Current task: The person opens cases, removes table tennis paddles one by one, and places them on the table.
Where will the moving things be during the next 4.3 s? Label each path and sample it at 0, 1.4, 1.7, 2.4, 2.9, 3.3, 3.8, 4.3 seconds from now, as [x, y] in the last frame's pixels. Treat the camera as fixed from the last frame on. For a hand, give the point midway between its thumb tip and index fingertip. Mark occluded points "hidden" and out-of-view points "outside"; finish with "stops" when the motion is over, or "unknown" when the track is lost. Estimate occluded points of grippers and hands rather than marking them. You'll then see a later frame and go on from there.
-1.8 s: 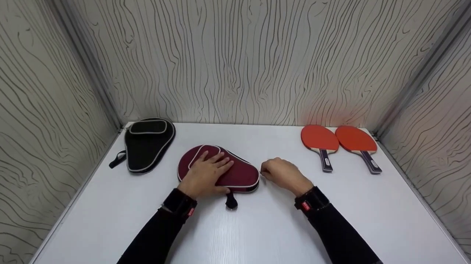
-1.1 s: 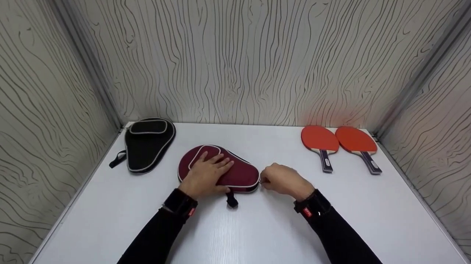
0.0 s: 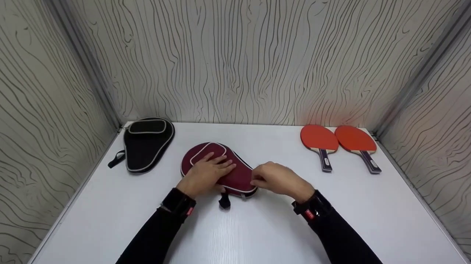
maroon paddle case: [218, 169] [233, 169] [231, 166] [231, 164] [230, 161] [229, 159] [224, 161] [217, 161]
left hand: [235, 184] [251, 199] [244, 193] [240, 185] [244, 173] [237, 163] [219, 149] [191, 140]
right hand: [260, 191] [270, 177] [269, 178] [259, 185] stops

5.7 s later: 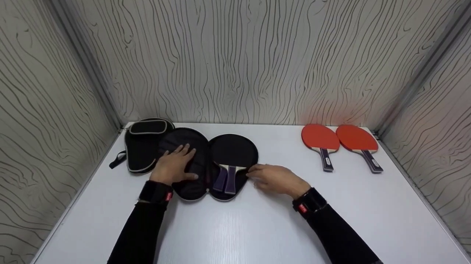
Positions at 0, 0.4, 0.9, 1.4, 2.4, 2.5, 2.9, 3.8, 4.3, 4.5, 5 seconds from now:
black table tennis paddle: [233, 160] [233, 160] [233, 160] [233, 159] [239, 147] [241, 146] [245, 145] [260, 133] [273, 133] [276, 134] [282, 136]
right hand: [258, 186] [254, 181] [239, 190] [237, 195] [255, 168] [257, 165] [260, 161] [272, 150] [284, 149] [286, 149] [290, 151]

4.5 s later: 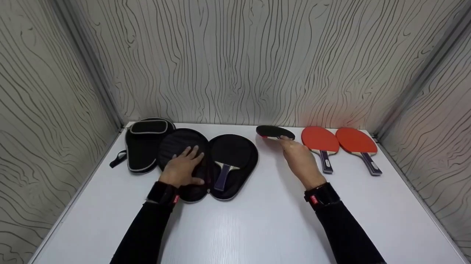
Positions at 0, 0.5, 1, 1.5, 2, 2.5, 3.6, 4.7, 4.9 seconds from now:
black table tennis paddle: [277, 135] [282, 137] [282, 139] [282, 140] stops
right hand: [287, 150] [291, 152] [288, 158] [284, 162] [287, 165] [292, 168] [267, 167] [223, 191] [223, 192]

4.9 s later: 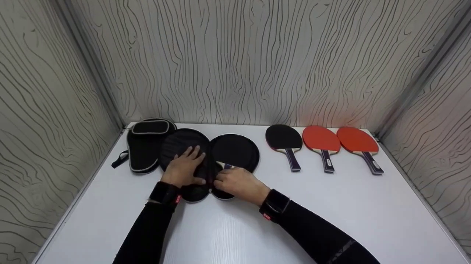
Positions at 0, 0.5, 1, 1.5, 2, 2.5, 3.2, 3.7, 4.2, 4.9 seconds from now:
black table tennis paddle: [233, 157] [235, 153] [237, 147] [240, 141] [249, 143] [251, 144] [276, 141] [309, 143] [336, 147] [355, 162]
right hand: [225, 191] [229, 179] [238, 166] [256, 155] [271, 155] [274, 156] [302, 157] [333, 163] [360, 169] [379, 182]

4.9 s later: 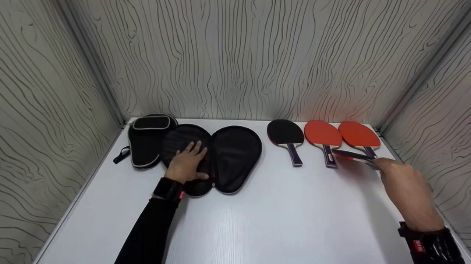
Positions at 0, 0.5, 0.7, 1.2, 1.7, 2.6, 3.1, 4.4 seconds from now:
black table tennis paddle: [358, 157] [358, 159] [360, 161] [358, 167] [359, 169] stops
right hand: [381, 176] [381, 182] [379, 184] [374, 191] unknown

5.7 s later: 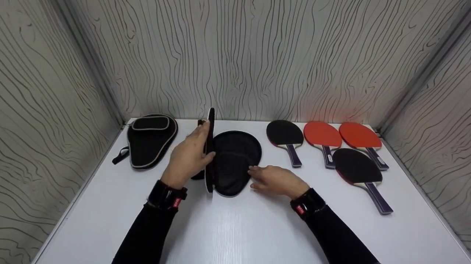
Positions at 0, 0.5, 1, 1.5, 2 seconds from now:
maroon paddle case: [224, 158] [230, 156] [232, 157] [229, 155] [215, 147]
left hand: [217, 143] [234, 156] [239, 167] [232, 175] [221, 168]
right hand: [257, 186] [260, 183] [260, 181] [261, 181] [263, 178]

